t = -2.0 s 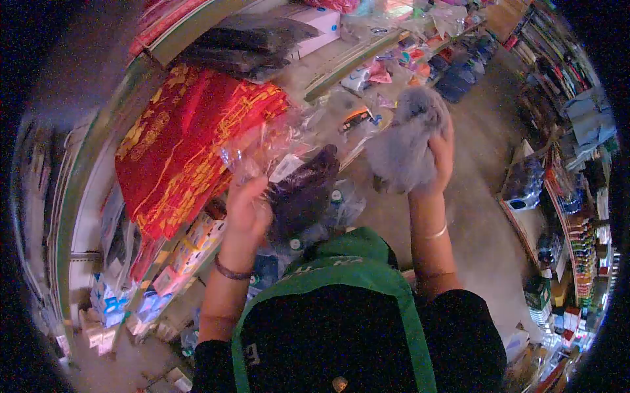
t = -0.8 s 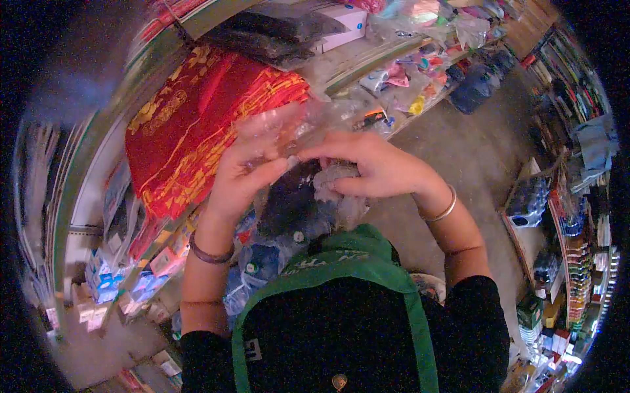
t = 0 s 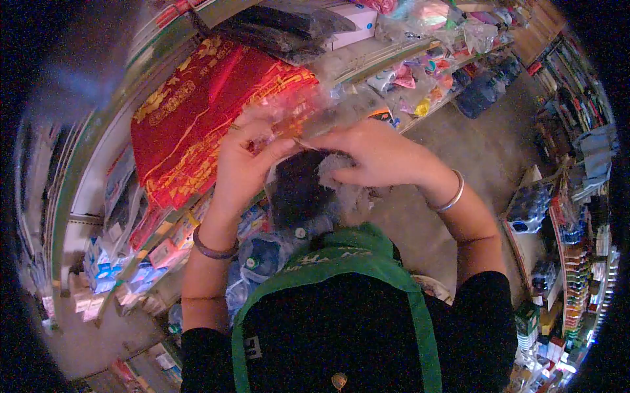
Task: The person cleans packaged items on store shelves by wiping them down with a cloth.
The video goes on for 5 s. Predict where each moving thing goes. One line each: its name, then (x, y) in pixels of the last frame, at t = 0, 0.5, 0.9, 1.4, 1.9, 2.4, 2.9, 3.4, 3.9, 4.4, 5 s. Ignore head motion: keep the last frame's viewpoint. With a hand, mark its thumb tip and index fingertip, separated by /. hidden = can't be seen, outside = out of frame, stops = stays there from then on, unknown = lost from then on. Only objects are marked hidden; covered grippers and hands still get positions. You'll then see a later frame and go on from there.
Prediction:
dark purple garment in clear plastic bag: (299, 177) (300, 163) (305, 170) (310, 187) (307, 163) (322, 168) (347, 180) (383, 182) (411, 197) (414, 199) (423, 213)
grey cleaning cloth: (345, 183) (336, 171) (374, 119) (292, 140) (403, 67) (363, 126) (419, 217) (448, 239) (457, 234) (465, 236) (461, 246)
left hand: (288, 144)/(272, 149) (304, 153)/(282, 113) (291, 143)/(290, 122) (309, 154)/(311, 129) (268, 140)/(268, 117) (245, 137)/(266, 112) (259, 143)/(266, 109) (282, 145)/(290, 127) (327, 141)/(329, 141) (304, 147)/(322, 140) (319, 176)/(338, 175)
right hand: (340, 172)/(314, 148) (339, 147)/(330, 129) (388, 103)/(386, 75) (296, 101)/(276, 86) (415, 50)/(410, 32) (381, 102)/(368, 85) (398, 169)/(388, 137) (442, 170)/(441, 163) (456, 172)/(460, 155) (460, 186)/(454, 178) (466, 201)/(457, 205)

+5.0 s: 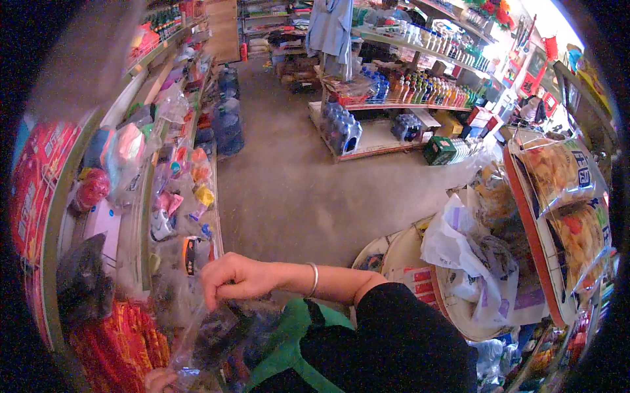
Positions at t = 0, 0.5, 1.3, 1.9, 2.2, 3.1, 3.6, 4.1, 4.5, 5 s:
grey cleaning cloth: (258, 312) (256, 318) (257, 319) (263, 325) (272, 327) (267, 322) (268, 317) (262, 315) (256, 317) (251, 323)
left hand: (168, 386)/(170, 376) (177, 374)/(171, 370) (175, 382)/(171, 382) (199, 352)/(171, 339) (202, 314)/(177, 298) (227, 348)/(204, 336) (232, 352)/(208, 340) (229, 352)/(205, 341) (225, 354)/(202, 346) (223, 360)/(201, 354)
right hand: (217, 298)/(219, 306) (220, 307)/(219, 303) (216, 308)/(211, 302) (224, 308)/(222, 303) (227, 312)/(225, 306) (217, 310)/(215, 306) (215, 303)/(212, 298) (212, 301)/(209, 297) (207, 305)/(205, 300) (205, 310)/(200, 305)

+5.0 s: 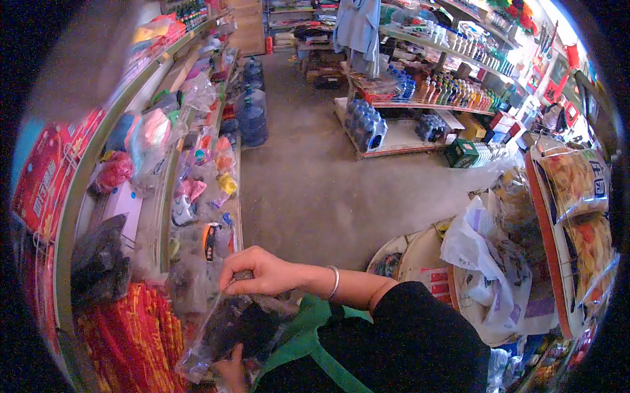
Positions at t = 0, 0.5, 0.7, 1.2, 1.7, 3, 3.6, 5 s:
left hand: (237, 346)/(216, 339) (238, 352)/(219, 347) (235, 353)/(219, 348) (229, 357)/(213, 352) (224, 364)/(210, 353) (239, 358)/(221, 355) stops

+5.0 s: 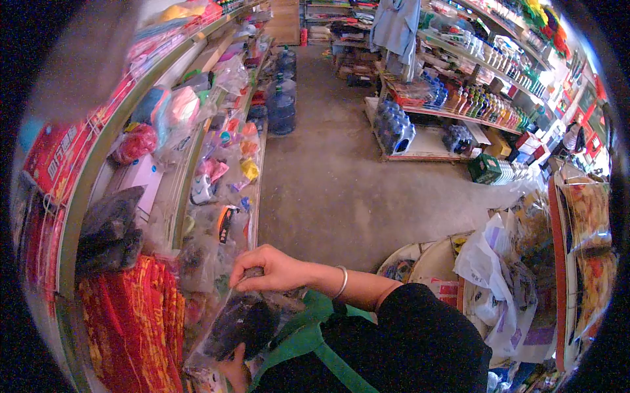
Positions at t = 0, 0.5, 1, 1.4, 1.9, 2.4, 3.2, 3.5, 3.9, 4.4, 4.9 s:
dark purple garment in clear plastic bag: (237, 327) (238, 330) (238, 331) (235, 332) (234, 332) (233, 331) (217, 327) (198, 324) (187, 339) (162, 333) (151, 323)
grey cleaning cloth: (283, 302) (284, 302) (281, 303) (279, 304) (276, 304) (274, 302) (242, 277) (195, 273) (146, 343) (157, 232) outside
left hand: (243, 347)/(221, 340) (246, 349)/(227, 342) (244, 347)/(222, 341) (244, 349)/(225, 341) (244, 350)/(223, 343) (244, 353)/(220, 344) (218, 343)/(205, 336) (202, 343)/(193, 339) (183, 347)/(168, 338) (172, 357)/(153, 350) (165, 351)/(142, 345)

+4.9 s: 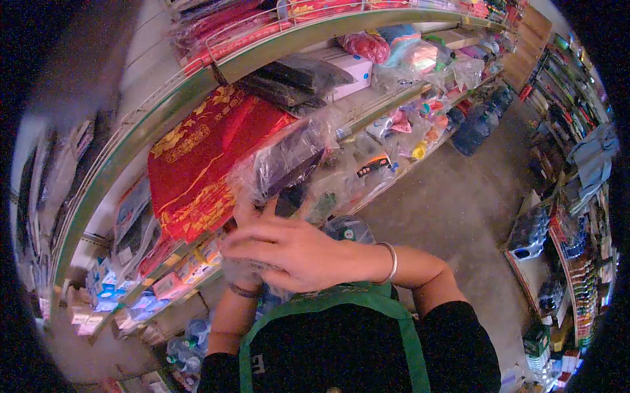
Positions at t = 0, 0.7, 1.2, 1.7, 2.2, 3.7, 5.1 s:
dark purple garment in clear plastic bag: (287, 167) (279, 174) (281, 162) (270, 160) (272, 172) (280, 157) (314, 167)
grey cleaning cloth: (254, 273) (369, 152) (283, 266) (306, 194) (309, 154) (357, 176) (355, 229)
left hand: (269, 196)/(255, 171) (268, 202)/(253, 184) (268, 188)/(266, 174) (251, 172)/(256, 159) (235, 165)/(252, 150) (240, 170)/(261, 157) (233, 190)/(255, 156)
right hand: (269, 264)/(232, 246) (381, 133)/(368, 107) (292, 241)/(262, 224) (319, 229)/(301, 214) (341, 188)/(319, 161) (359, 207)/(357, 190) (347, 232)/(344, 215)

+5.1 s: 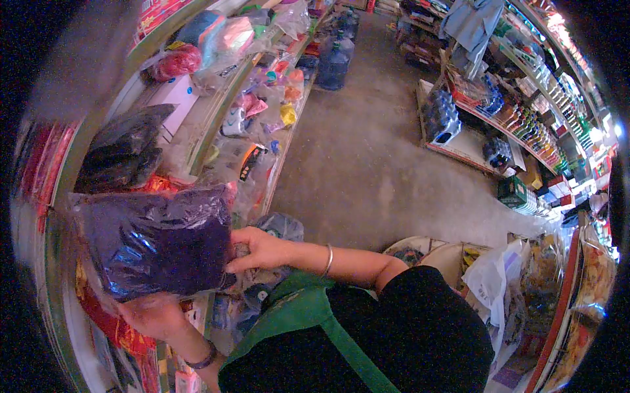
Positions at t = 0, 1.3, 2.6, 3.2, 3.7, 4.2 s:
dark purple garment in clear plastic bag: (157, 244) (182, 264) (133, 255) (160, 258) (156, 257) (138, 263)
grey cleaning cloth: (236, 263) (273, 255) (199, 293) (243, 272) (221, 255) (182, 249)
left hand: (121, 314)/(112, 275) (128, 282)/(132, 269) (94, 281)/(99, 245) (95, 291)/(97, 262) (139, 277)/(138, 260) (127, 288)/(131, 267)
right hand: (230, 273)/(219, 257) (265, 246)/(259, 242) (216, 293)/(197, 291) (236, 213)/(206, 225) (185, 222)/(178, 217) (202, 276)/(181, 262)

